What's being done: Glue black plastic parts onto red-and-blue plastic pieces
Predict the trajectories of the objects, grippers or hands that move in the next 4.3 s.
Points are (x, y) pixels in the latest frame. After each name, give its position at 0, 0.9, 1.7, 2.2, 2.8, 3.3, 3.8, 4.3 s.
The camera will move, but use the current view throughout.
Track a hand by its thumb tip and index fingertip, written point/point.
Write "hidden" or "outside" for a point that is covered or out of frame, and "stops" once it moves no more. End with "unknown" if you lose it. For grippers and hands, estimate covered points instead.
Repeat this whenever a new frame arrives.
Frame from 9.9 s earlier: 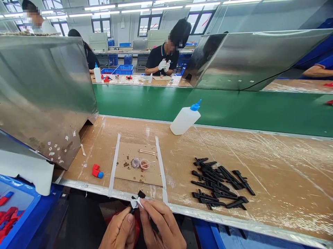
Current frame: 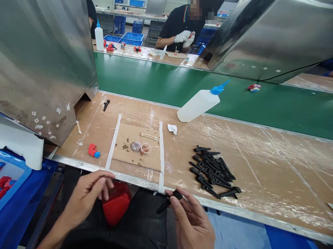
white tissue: (172, 129) (172, 129) (172, 129) (172, 129) (172, 129) (172, 127) (184, 148) (136, 169)
black plastic part: (170, 201) (132, 183) (130, 168) (117, 160) (115, 163) (124, 166) (111, 169) (112, 173)
left hand: (106, 178)/(116, 178) (128, 173)/(139, 188) (129, 165)/(136, 174) (117, 158)/(121, 167) (115, 160)/(120, 170) (123, 162)/(129, 172) (112, 165)/(116, 175) (111, 170)/(116, 182)
right hand: (169, 198)/(174, 189) (158, 154)/(159, 148) (154, 147)/(151, 144) (158, 147)/(156, 144) (156, 147)/(155, 143) (174, 133)/(171, 129) (182, 153)/(183, 149) (145, 176)/(136, 168)

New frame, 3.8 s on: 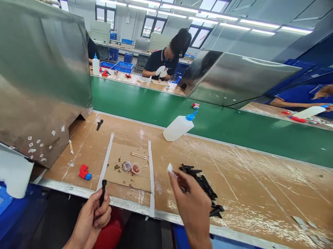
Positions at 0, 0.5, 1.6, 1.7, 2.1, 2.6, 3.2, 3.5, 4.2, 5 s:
white tissue: (170, 168) (127, 191) (134, 191) (139, 194) (162, 167) (163, 171) (163, 156) (156, 145) stops
black plastic part: (102, 192) (103, 197) (109, 202) (109, 201) (106, 198) (94, 197) (87, 215) (73, 209) (116, 198) (124, 188)
left hand: (103, 188)/(108, 199) (103, 194)/(107, 207) (108, 198)/(112, 212) (108, 197)/(112, 211) (106, 193)/(110, 205) (92, 194)/(95, 206) (87, 209)/(90, 226) (75, 204)/(77, 218) (115, 193)/(120, 203) (123, 183)/(127, 194)
right hand: (168, 174)/(169, 170) (136, 199)/(127, 191) (140, 199)/(131, 192) (146, 201)/(138, 195) (167, 170)/(165, 167) (167, 157)/(162, 154) (164, 160)/(162, 155) (161, 153)/(161, 144) (147, 173)/(146, 165) (148, 169)/(148, 165)

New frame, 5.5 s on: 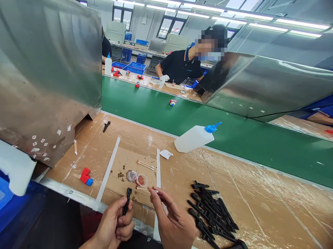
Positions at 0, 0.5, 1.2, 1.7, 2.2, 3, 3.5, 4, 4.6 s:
black plastic part: (127, 201) (126, 201) (127, 204) (126, 204) (126, 204) (129, 230) (129, 225) (128, 221) (124, 222)
cotton swab: (144, 189) (137, 192) (136, 194) (136, 192) (138, 190) (148, 178) stops
red-and-blue plastic piece: (86, 177) (86, 177) (86, 177) (86, 177) (86, 177) (86, 177) (86, 177) (94, 186) (115, 206)
left hand: (126, 196)/(130, 208) (126, 196)/(130, 209) (126, 199)/(130, 212) (124, 199)/(129, 212) (123, 198)/(128, 211) (126, 215)/(127, 241) (102, 199)/(98, 194) (97, 192)/(100, 176) (120, 206)/(119, 196)
right hand: (153, 193)/(152, 188) (145, 196)/(143, 191) (141, 199)/(134, 192) (141, 197)/(139, 190) (147, 193)/(145, 186) unknown

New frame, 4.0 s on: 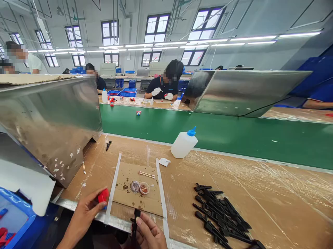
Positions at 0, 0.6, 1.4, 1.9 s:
black plastic part: (135, 225) (131, 225) (137, 216) (136, 215)
red-and-blue plastic piece: (104, 198) (122, 210) (129, 201) (125, 204)
left hand: (107, 201)/(108, 189) (126, 208)/(125, 202) (129, 199)/(132, 192) (125, 214)/(128, 196)
right hand: (135, 217)/(134, 213) (132, 220)/(129, 213) (138, 207)/(131, 200) (129, 223)/(129, 203)

